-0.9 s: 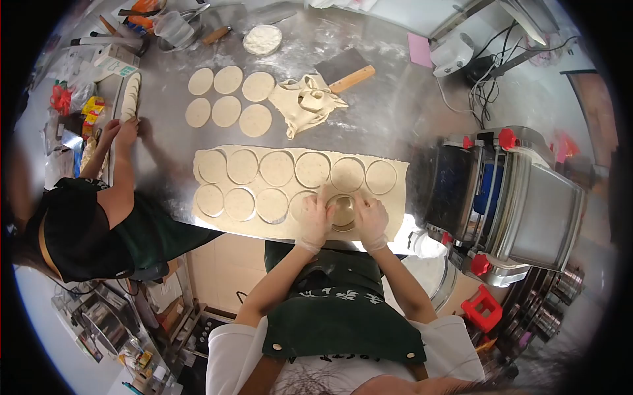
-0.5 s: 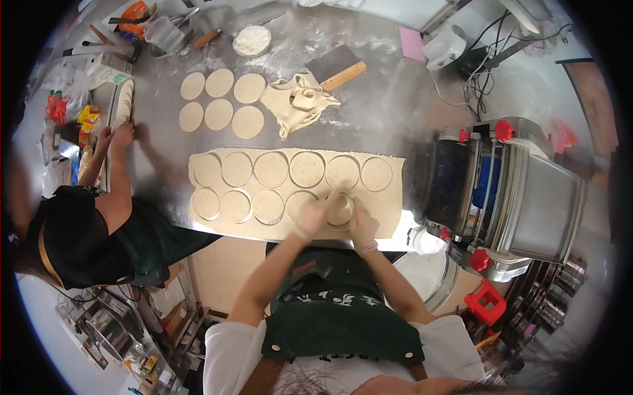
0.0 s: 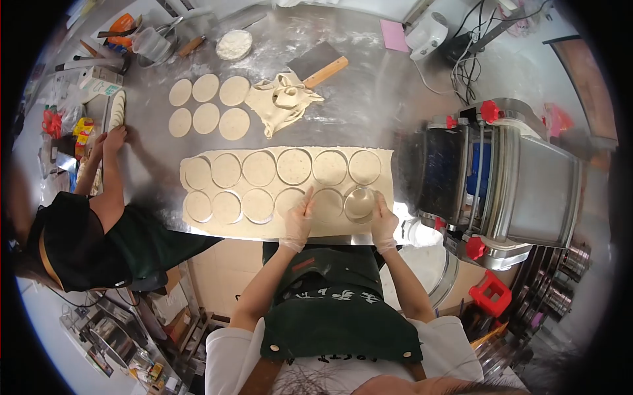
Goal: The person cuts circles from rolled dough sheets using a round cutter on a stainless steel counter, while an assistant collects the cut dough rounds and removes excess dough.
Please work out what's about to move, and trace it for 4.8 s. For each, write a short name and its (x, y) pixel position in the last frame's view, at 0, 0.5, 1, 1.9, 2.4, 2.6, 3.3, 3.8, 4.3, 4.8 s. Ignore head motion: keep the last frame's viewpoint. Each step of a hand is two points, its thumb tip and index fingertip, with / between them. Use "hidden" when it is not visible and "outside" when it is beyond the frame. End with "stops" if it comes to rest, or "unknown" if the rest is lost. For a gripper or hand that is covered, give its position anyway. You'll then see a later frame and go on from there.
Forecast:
round metal dough cutter: (359, 203) (363, 205) (368, 198) (367, 201) (358, 110) (354, 102) (354, 102) (354, 102) (354, 102) hidden
rolled dough sheet with cut circles: (287, 192) (287, 192) (287, 192) (287, 192) (287, 192) (289, 190) (290, 196) (320, 203) stops
left hand: (313, 202)/(311, 190) (323, 201)/(322, 190) (388, 211)/(392, 190) (359, 196)/(369, 179) (305, 205)/(301, 192) (299, 213)/(296, 202) (349, 168)/(348, 163) (382, 149)/(381, 147) (381, 294)/(384, 295) (360, 352)/(364, 355)
right hand: (374, 204)/(376, 192) (377, 206)/(381, 193) (352, 204)/(353, 186) (379, 203)/(379, 193) (373, 116)/(375, 111) (387, 136)/(390, 132) (371, 227)/(376, 224) (385, 265)/(389, 263) (367, 317)/(364, 308) (334, 360)/(338, 354)

